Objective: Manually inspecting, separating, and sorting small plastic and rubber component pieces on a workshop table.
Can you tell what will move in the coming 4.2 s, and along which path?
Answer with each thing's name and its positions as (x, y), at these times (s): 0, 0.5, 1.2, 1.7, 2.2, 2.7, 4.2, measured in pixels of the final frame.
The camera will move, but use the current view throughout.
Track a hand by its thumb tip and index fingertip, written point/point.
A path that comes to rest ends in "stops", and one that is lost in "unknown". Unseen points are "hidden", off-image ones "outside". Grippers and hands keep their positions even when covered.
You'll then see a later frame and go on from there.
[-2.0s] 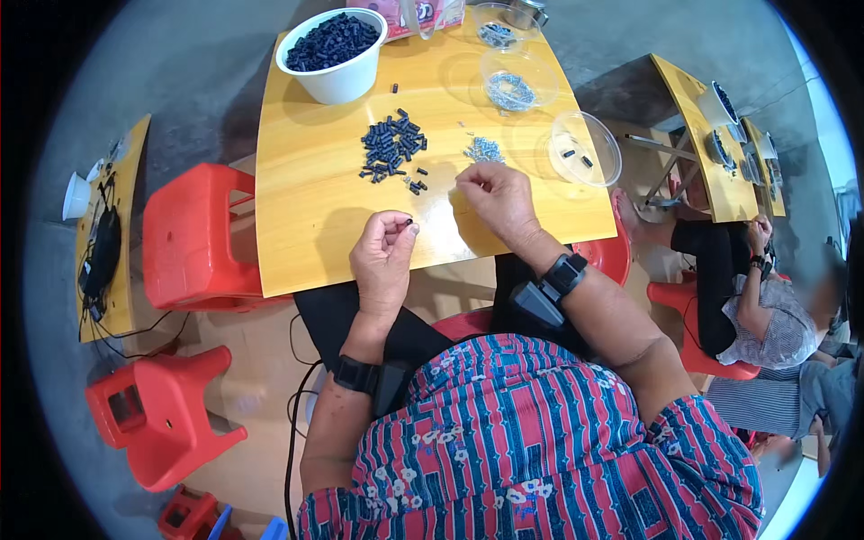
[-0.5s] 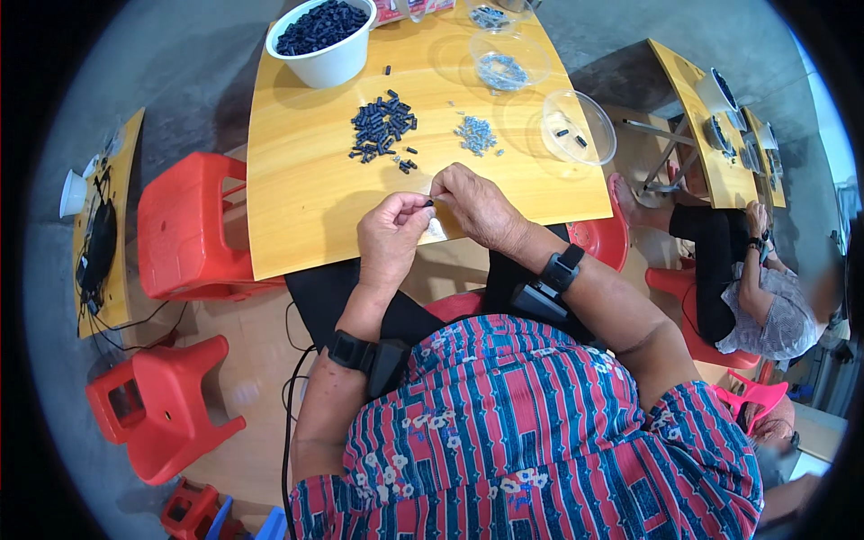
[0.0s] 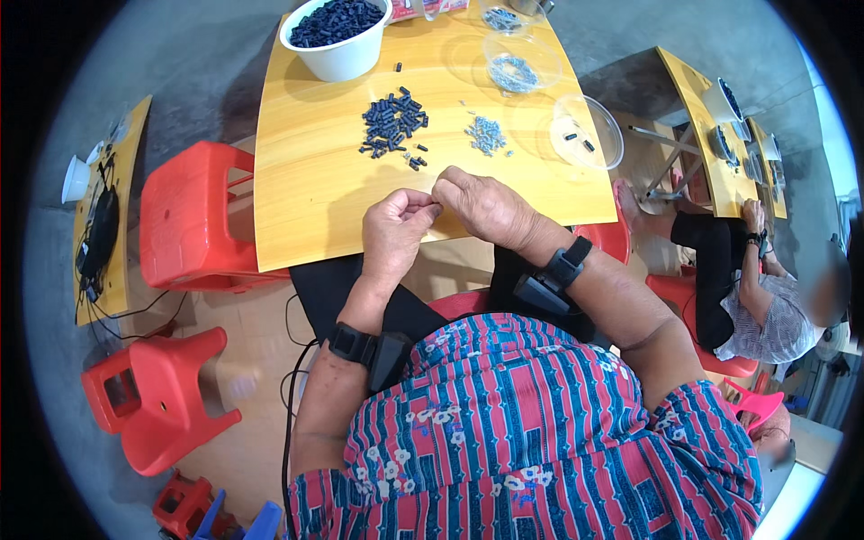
left hand: (437, 206)/(433, 206) (430, 202)/(428, 199) (422, 201)/(426, 197) stops
right hand: (449, 210)/(446, 198) (439, 207)/(433, 187) (431, 209)/(429, 192) (429, 144)/(421, 140) (448, 157)/(438, 147) (441, 187)/(432, 187) (431, 203)/(420, 194)

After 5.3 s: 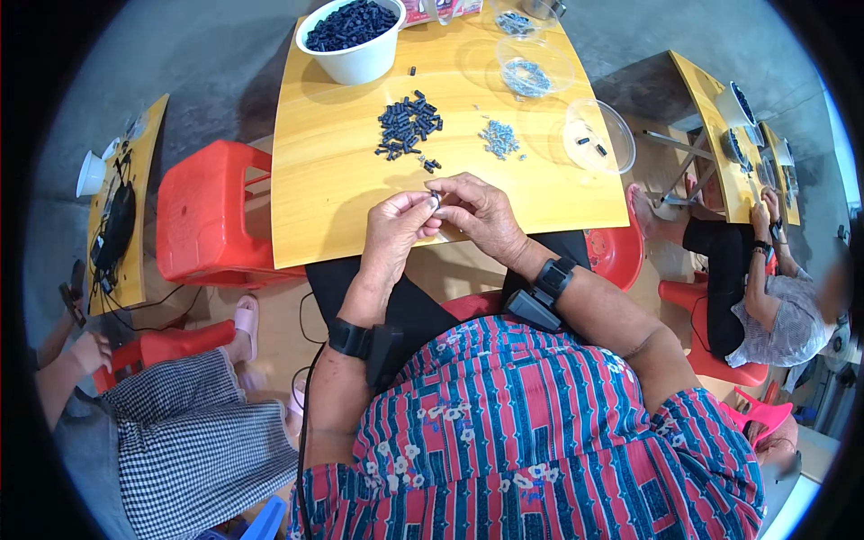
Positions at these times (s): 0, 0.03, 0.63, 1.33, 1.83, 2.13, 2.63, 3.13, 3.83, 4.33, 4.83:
small black plastic sleeve: (435, 196) (435, 196) (439, 201) (439, 206) (439, 215) (446, 208) (600, 124) (603, 158) stops
small black plastic sleeve: hidden hidden hidden hidden hidden hidden hidden hidden hidden (431, 146) (447, 194)
left hand: (430, 198)/(438, 200) (430, 198)/(437, 200) (432, 199)/(441, 203) (453, 218)/(442, 184) (457, 226)/(448, 200) (461, 220)/(452, 195) (444, 209)/(429, 172) (444, 219)/(446, 216) (450, 220)/(451, 215) (447, 222)/(449, 214) (450, 207)/(441, 186)
right hand: (440, 213)/(431, 186) (439, 212)/(431, 186) (439, 216)/(435, 191) (444, 220)/(436, 195) (443, 227)/(436, 205) (447, 220)/(439, 200) (597, 130)/(604, 112) (483, 162)/(474, 157) (426, 143)/(420, 141) (442, 146)/(442, 142) (455, 198)/(448, 198)

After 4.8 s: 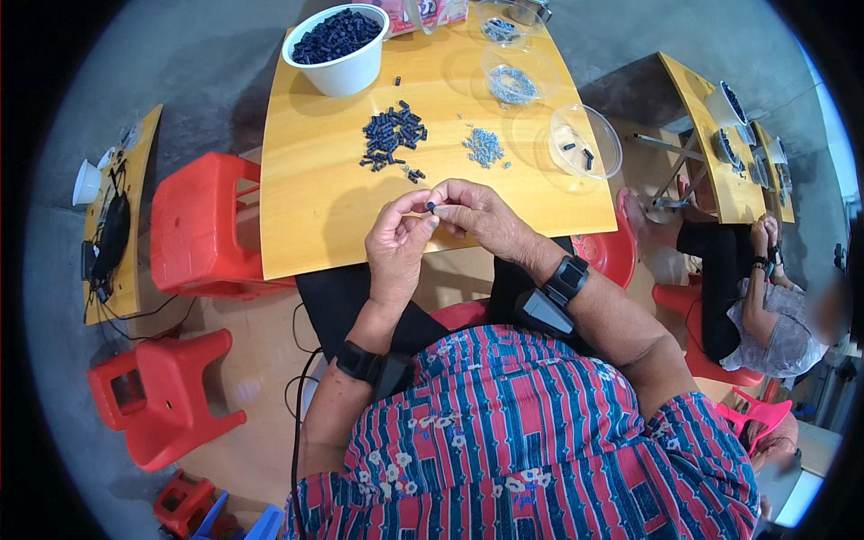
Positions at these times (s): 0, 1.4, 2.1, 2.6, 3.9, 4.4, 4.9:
left hand: (433, 219)/(425, 198) (434, 222)/(433, 215) (432, 222)/(429, 217) unknown
right hand: (438, 210)/(432, 210) (453, 215)/(448, 209) (501, 177)/(497, 175) (498, 180)/(496, 178) (482, 184)/(487, 179) (465, 192)/(467, 184) (465, 200)/(468, 192)

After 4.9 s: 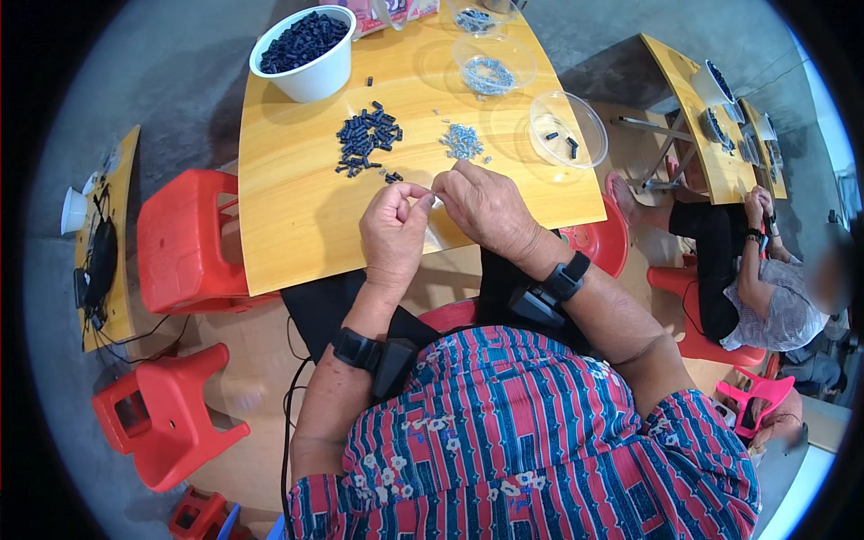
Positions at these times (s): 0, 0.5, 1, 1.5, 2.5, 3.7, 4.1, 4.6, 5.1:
right hand: (445, 198)/(447, 189) (446, 191)/(448, 182) (440, 194)/(442, 185) (440, 191)/(436, 187) (442, 193)/(436, 188) (438, 191)/(438, 187) (443, 190)/(443, 186) (435, 190)/(431, 188) (433, 192)/(430, 191)

